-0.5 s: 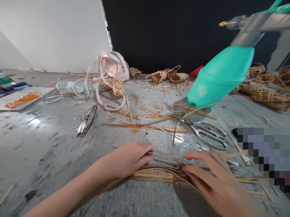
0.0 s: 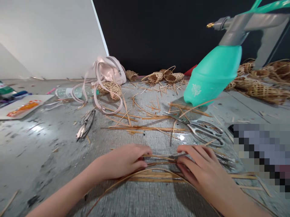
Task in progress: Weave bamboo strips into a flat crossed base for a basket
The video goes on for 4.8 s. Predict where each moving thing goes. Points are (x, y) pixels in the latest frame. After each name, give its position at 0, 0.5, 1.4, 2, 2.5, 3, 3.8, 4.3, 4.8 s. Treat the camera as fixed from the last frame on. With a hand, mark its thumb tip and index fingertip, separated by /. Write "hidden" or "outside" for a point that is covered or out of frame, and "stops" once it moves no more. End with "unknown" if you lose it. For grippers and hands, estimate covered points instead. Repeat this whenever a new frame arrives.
bunch of long bamboo strips: (163, 168) (162, 168) (157, 167) (150, 169) (147, 169) (150, 169) stops
flat bamboo strip: hidden hidden hidden hidden hidden hidden (120, 94) (79, 39) hidden
thin bowed bamboo strip: hidden hidden hidden hidden hidden (138, 148) (156, 146) stops
left hand: (147, 165)/(149, 166) (149, 173)/(146, 168) (137, 163)/(143, 162) (132, 168)/(137, 170) (137, 168)/(138, 169) (120, 127)/(123, 129) (129, 135)/(129, 130) (128, 124)/(129, 118) (111, 118)/(112, 123)
right hand: (182, 161)/(180, 165) (191, 172)/(180, 177) (190, 172)/(176, 172) (171, 170)/(159, 176) (154, 168)/(146, 170) (143, 107)/(145, 104) (121, 100)/(124, 97) (142, 69)/(142, 78) (180, 147)/(177, 146)

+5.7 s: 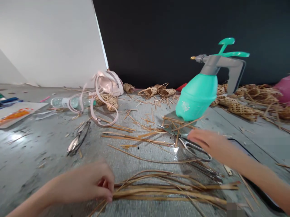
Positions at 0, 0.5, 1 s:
right hand: (191, 143)/(189, 144) (195, 115)/(197, 116) unknown

